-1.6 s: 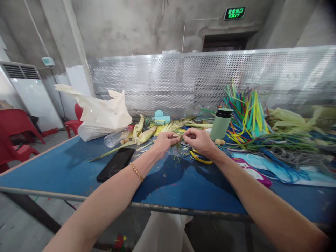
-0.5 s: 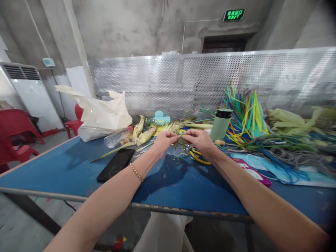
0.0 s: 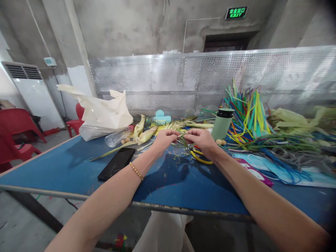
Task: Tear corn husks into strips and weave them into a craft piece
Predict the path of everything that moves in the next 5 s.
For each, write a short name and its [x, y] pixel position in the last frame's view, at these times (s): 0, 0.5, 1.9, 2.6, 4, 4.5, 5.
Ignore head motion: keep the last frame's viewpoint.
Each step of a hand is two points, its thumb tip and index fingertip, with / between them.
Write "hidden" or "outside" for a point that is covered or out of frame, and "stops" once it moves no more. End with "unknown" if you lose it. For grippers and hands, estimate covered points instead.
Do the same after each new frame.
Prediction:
left hand: [178, 138]/[180, 137] [179, 140]/[179, 141] [181, 141]/[179, 143] [182, 145]/[181, 145] [181, 141]/[178, 142] [176, 141]/[175, 140] [180, 145]/[177, 144]
right hand: [183, 136]/[186, 139] [182, 139]/[184, 142] [185, 138]/[186, 141] [181, 137]/[186, 142] [180, 144]/[181, 145] [184, 142]/[181, 138] [180, 140]/[181, 141]

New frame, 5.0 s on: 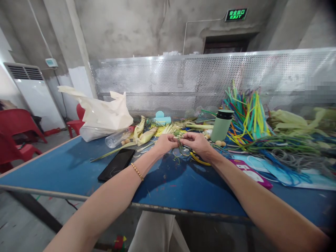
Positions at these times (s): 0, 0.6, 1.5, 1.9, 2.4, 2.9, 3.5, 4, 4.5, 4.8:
left hand: [180, 146]/[177, 145] [180, 145]/[177, 144] [181, 139]/[177, 141] [181, 138]/[175, 142] [180, 137]/[175, 141] [179, 137]/[176, 140] [182, 143]/[178, 143] stops

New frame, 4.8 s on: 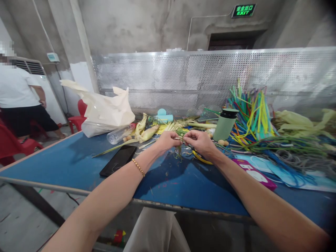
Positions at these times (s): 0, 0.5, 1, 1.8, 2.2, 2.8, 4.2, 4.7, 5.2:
small woven corn husk piece: [182, 141] [180, 141] [178, 141] [179, 141] [179, 140] [180, 139] [175, 139] stops
left hand: [185, 143]/[180, 143] [181, 142]/[178, 140] [181, 141]/[176, 139] [179, 143]/[175, 141] [180, 143]/[178, 143] [181, 141]/[177, 142] [176, 138]/[174, 139] stops
right hand: [184, 139]/[184, 140] [187, 137]/[187, 138] [180, 143]/[180, 146] [182, 143]/[181, 145] [182, 142]/[182, 143] [182, 141]/[181, 142] [198, 139]/[196, 140] [201, 133]/[197, 135] [198, 127]/[197, 124]

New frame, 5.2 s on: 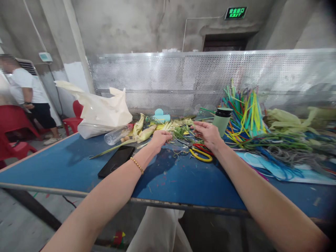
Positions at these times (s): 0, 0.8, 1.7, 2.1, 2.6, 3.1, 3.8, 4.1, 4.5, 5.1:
left hand: [173, 137]/[172, 138] [174, 137]/[172, 135] [176, 141]/[173, 138] [174, 139]/[172, 136] [171, 137]/[168, 135] [171, 138]/[168, 136] [174, 140]/[173, 139] [175, 140]/[173, 140] [179, 140]/[176, 139] [182, 140]/[174, 138]
right hand: [195, 126]/[193, 123] [183, 140]/[177, 132] [186, 137]/[183, 136] [188, 135]/[186, 134] [199, 132]/[194, 125] [191, 153]/[183, 151] [184, 137]/[184, 138] [184, 137]/[185, 138] [183, 136]/[183, 135] [187, 127]/[185, 133]

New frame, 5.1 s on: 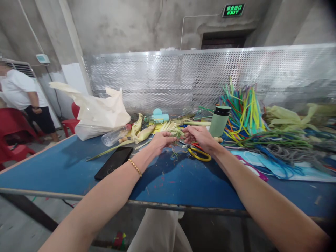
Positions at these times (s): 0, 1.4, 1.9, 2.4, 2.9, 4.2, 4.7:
thin corn husk strip: hidden [186, 131] [186, 130] [188, 127] [187, 127] [189, 127] [211, 120]
left hand: [180, 139]/[172, 138] [172, 138]/[170, 138] stops
right hand: [184, 126]/[183, 133] [185, 132]/[187, 132] [187, 131]/[186, 131] [191, 127]/[189, 125] [187, 131]/[185, 121] [188, 131]/[188, 126] [215, 124]/[212, 122]

